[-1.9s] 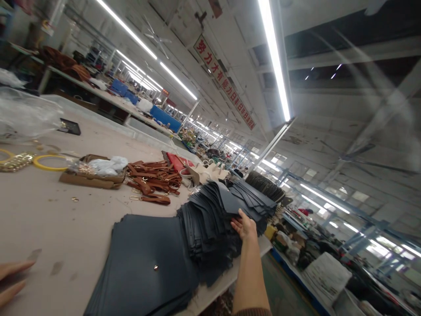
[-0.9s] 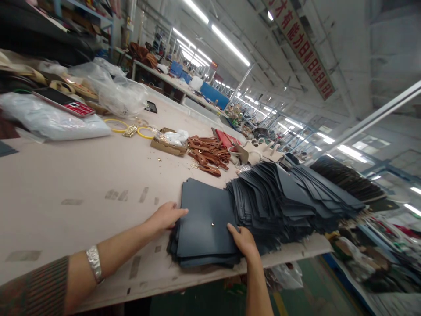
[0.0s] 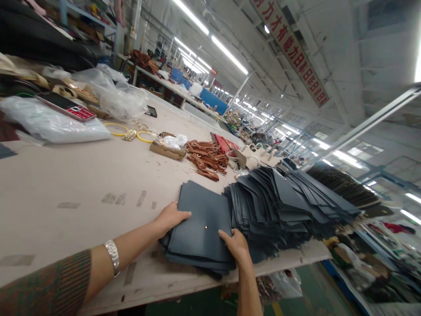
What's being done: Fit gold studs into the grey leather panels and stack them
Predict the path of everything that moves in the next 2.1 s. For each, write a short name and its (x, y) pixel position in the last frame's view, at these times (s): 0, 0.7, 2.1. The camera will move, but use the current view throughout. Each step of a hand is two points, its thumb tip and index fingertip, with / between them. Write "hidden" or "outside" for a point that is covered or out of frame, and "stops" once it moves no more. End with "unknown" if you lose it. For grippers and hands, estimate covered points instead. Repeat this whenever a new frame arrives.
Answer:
stack of grey leather panels: (201, 228) (207, 217) (210, 202)
left hand: (190, 211)/(187, 209) (194, 223)/(200, 201) (189, 209)/(192, 193)
right hand: (221, 231)/(225, 233) (224, 228)/(222, 223) (224, 213)/(230, 201)

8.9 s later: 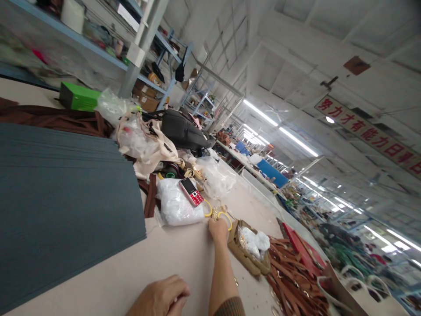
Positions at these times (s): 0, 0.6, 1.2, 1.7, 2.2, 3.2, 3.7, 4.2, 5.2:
strip of gold studs: (214, 215) (191, 294) outside outside outside outside outside outside outside
left hand: (180, 299)/(187, 303) (192, 283)/(192, 271) outside/(211, 302) outside outside outside outside outside outside
right hand: (211, 218)/(212, 222) outside/(193, 292) outside/(210, 315) outside outside outside outside/(193, 312) outside (214, 315)/(200, 308)

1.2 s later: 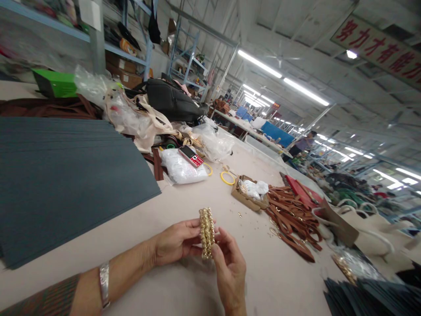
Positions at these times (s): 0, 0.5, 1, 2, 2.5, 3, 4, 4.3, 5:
strip of gold studs: (207, 233) (208, 255) (202, 257) (199, 255) (199, 251) (201, 250) (199, 250) (198, 244) (200, 242)
left hand: (206, 229)/(216, 223) (214, 245)/(223, 235) (217, 246)/(215, 244) (214, 241)/(214, 242) (214, 236)/(214, 235) (214, 236)/(212, 238) (214, 234)/(212, 236) (211, 229)/(206, 232) (213, 244)/(207, 228)
right hand: (215, 244)/(217, 230) (219, 236)/(215, 232) (218, 235)/(210, 236) (214, 236)/(205, 234) (212, 233)/(205, 231) (214, 233)/(204, 236) (220, 230)/(211, 229) (210, 231)/(216, 224) (221, 230)/(219, 225)

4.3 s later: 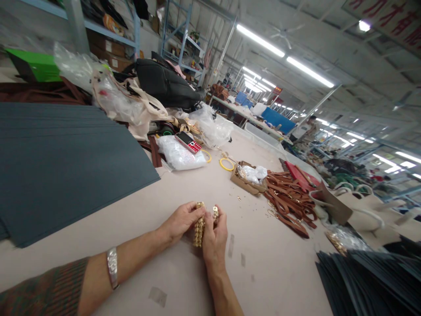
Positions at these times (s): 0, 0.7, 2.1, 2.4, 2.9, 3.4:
strip of gold studs: (199, 226) (201, 224) (197, 215) (191, 206) (213, 177) (213, 177)
small bunch of gold stud parts: (215, 213) (216, 213) (210, 217) (210, 219) (222, 212) (183, 219)
left hand: (210, 209)/(206, 214) (212, 223)/(206, 210) (207, 209)/(201, 200) (203, 198)/(197, 200) (212, 178)/(213, 180) (192, 208)/(195, 215)
right hand: (210, 212)/(215, 206) (220, 211)/(218, 207) (212, 220)/(213, 211) (214, 216)/(212, 212) (222, 214)/(222, 206) (187, 226)/(197, 208)

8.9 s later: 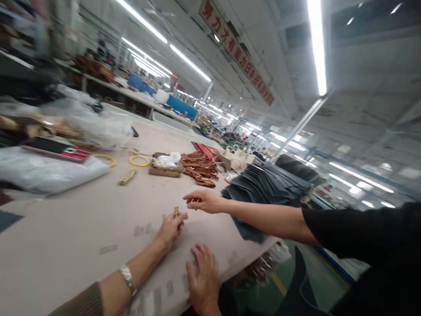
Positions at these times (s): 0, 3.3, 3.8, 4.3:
small bunch of gold stud parts: (176, 213) hidden hidden (181, 225)

